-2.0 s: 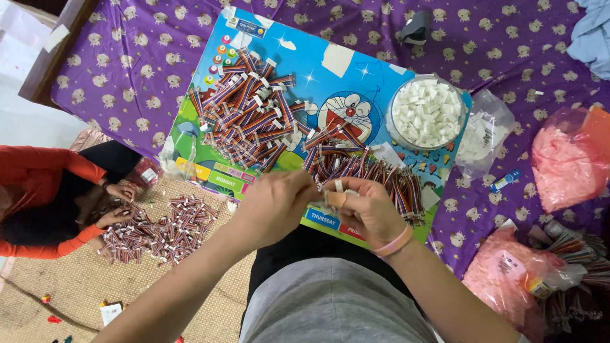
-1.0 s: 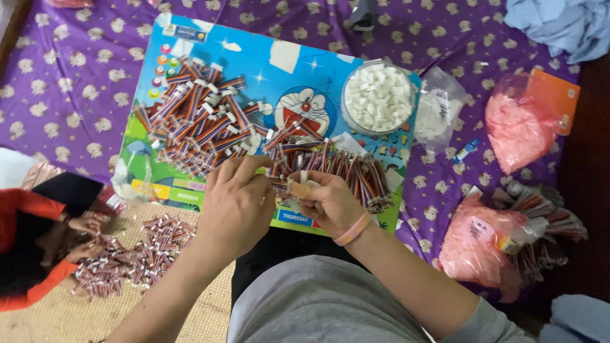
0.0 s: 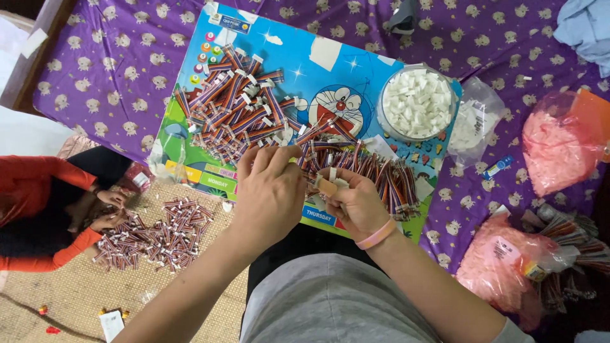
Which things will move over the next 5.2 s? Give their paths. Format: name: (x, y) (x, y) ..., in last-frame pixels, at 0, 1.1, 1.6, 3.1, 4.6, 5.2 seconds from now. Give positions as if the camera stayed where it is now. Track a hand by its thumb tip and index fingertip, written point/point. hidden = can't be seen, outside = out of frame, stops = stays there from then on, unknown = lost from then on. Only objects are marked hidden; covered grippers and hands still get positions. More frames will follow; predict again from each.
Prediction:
striped ribbon cable: hidden hidden hidden (306, 201) (303, 179) (307, 188)
left hand: (299, 176)/(293, 183) (252, 132)/(255, 127) (290, 139)/(288, 140) (331, 183)/(322, 200) (308, 180)/(316, 182) (309, 189)/(315, 194)
right hand: (319, 191)/(316, 175) (341, 163)/(330, 169) (330, 161)/(323, 167) (314, 161)/(307, 162) (321, 182)/(313, 171) (326, 181)/(316, 173)

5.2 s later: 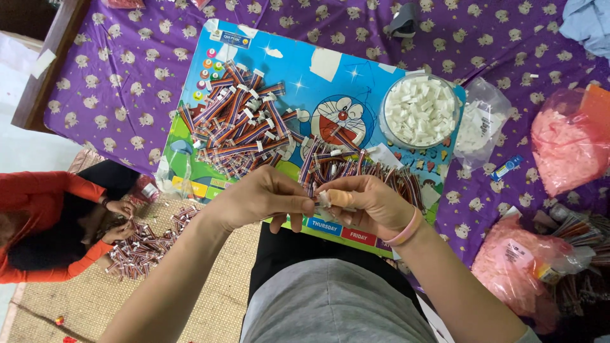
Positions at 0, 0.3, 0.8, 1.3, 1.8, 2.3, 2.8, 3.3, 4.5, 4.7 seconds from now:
striped ribbon cable: (311, 205) (309, 207) (310, 208) (312, 206) (313, 203) (315, 200) (307, 200) (316, 198) stops
handful of white plastic connectors: (349, 208) hidden hidden hidden (347, 197) (347, 199) (350, 194) (351, 195) (348, 198) (346, 198)
left hand: (313, 207)/(318, 211) (314, 208)/(318, 212) (313, 211)/(320, 213) (315, 212)/(320, 215) (317, 215)/(319, 216) (322, 210)/(318, 217) (308, 189)/(311, 201) (313, 195)/(296, 209) (319, 198)/(310, 210) (317, 201)/(315, 209)

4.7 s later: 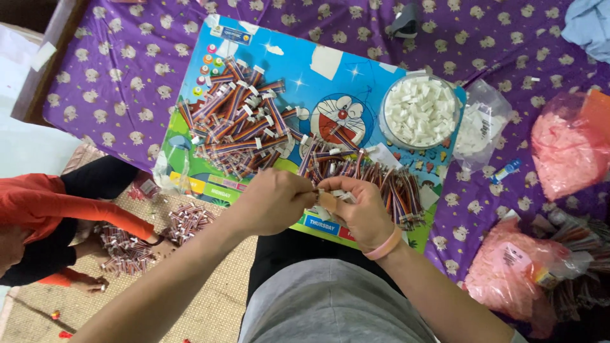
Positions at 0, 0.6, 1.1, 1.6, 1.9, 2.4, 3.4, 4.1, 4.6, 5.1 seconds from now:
striped ribbon cable: (346, 140) (346, 140) (347, 139) (349, 135) (330, 144) (308, 195) (297, 208) (306, 206) (316, 206) (313, 203)
handful of white plastic connectors: (343, 196) (345, 191) (363, 194) (345, 180) hidden hidden hidden hidden hidden hidden
left hand: (314, 199)/(311, 206) (314, 190)/(307, 190) (330, 129)/(339, 124) (347, 141)/(337, 148) (337, 169)/(343, 170) (309, 156)/(316, 178) (319, 190)/(317, 204) (318, 205)/(327, 208) (317, 211)/(321, 218) (313, 208)/(313, 217)
right hand: (317, 197)/(316, 192) (323, 188)/(321, 183) (352, 173)/(343, 170) (339, 158)/(328, 160) (327, 176)/(322, 179) (318, 219)/(317, 226) (328, 176)/(317, 174) (329, 201)/(317, 183) (337, 199)/(329, 193) (336, 202)/(326, 194)

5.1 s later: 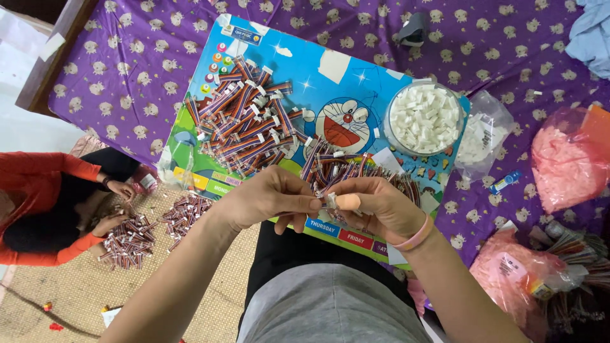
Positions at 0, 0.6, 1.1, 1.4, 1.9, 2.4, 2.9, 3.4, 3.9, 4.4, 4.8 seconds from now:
striped ribbon cable: (319, 203) (321, 202) (319, 200) (316, 197) (316, 196) (317, 196) (318, 191) (322, 183) hidden hidden hidden
handful of white plastic connectors: hidden hidden (356, 198) (352, 199) (351, 201) (350, 204) (351, 201) (354, 196) (394, 187) (384, 203) (376, 215)
small white plastic connector: (332, 201) (333, 202) (328, 198) (324, 198) (325, 197) (323, 197) (323, 194) (328, 189) hidden hidden hidden
left hand: (319, 208)/(319, 217) (321, 212)/(322, 217) (323, 205)/(321, 213) (317, 203)/(320, 215) (316, 198)/(311, 208) (318, 194)/(314, 211) (320, 196)/(323, 206) (323, 190)/(315, 192) (290, 152)/(286, 140) (316, 178)/(319, 169) (321, 195)/(315, 190)
right hand: (341, 204)/(332, 195) (341, 203)/(331, 193) (332, 200)/(327, 191) (327, 199)/(322, 191) (326, 200)/(324, 194) (325, 199)/(323, 192) (323, 200)/(322, 191) (330, 192)/(329, 185) (389, 157)/(377, 164) (331, 192)/(324, 207) (324, 198)/(316, 197)

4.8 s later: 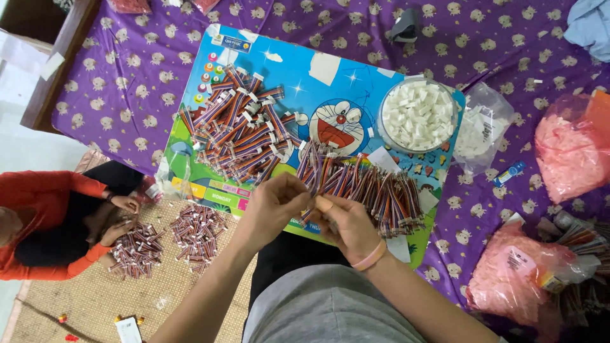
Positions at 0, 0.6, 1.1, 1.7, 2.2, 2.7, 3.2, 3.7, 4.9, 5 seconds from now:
striped ribbon cable: (311, 206) (336, 205) (333, 194) (327, 188) (322, 215) (311, 232) (311, 201) (313, 191) (316, 201) (317, 199)
handful of white plastic connectors: (369, 216) (357, 236) hidden hidden hidden hidden (353, 206) hidden hidden hidden
small white plastic connector: hidden hidden hidden hidden hidden hidden hidden (327, 178) (333, 191) (331, 187)
left hand: (311, 198)/(307, 193) (343, 199)/(334, 205) (345, 211)/(342, 214) (338, 198)/(344, 204) (338, 194)/(343, 202) (339, 214)/(339, 226) (320, 192)/(325, 197) (314, 186)/(322, 194) (320, 202)/(325, 208) (320, 199)/(325, 206)
right hand: (317, 201)/(310, 200) (337, 216)/(336, 225) (341, 220)/(336, 228) (336, 217)/(337, 234) (358, 200)/(344, 201) (337, 182)/(321, 190) (340, 173)/(325, 173) (334, 180)/(322, 164) (340, 189)/(330, 184) (336, 187)/(328, 182)

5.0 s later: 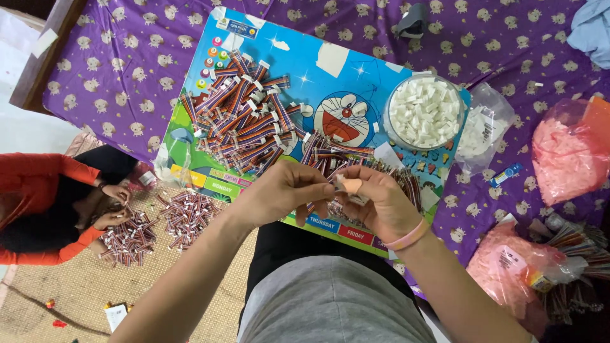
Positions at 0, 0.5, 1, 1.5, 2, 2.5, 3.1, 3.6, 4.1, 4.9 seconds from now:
handful of white plastic connectors: hidden hidden hidden hidden hidden hidden hidden (364, 199) (359, 200) (392, 181)
small white plastic connector: (340, 181) (341, 188) (338, 195) (336, 199) (334, 200) (333, 203) (338, 196) (333, 196) (331, 195) hidden
left hand: (332, 193)/(336, 201) (328, 198)/(330, 207) (326, 201)/(326, 212) (324, 202)/(324, 214) (323, 202)/(324, 214) (327, 204)/(327, 216) (327, 187)/(329, 203) (325, 195)/(326, 212) (323, 197)/(320, 211) (295, 162)/(291, 156)
right hand: (346, 181)/(336, 176) (352, 186)/(340, 179) (349, 194)/(336, 185) (347, 200)/(336, 189) (339, 202)/(333, 194) (333, 204)/(332, 195) (342, 196)/(337, 188) (329, 197)/(331, 191) (325, 197)/(325, 192) (389, 149)/(374, 152)

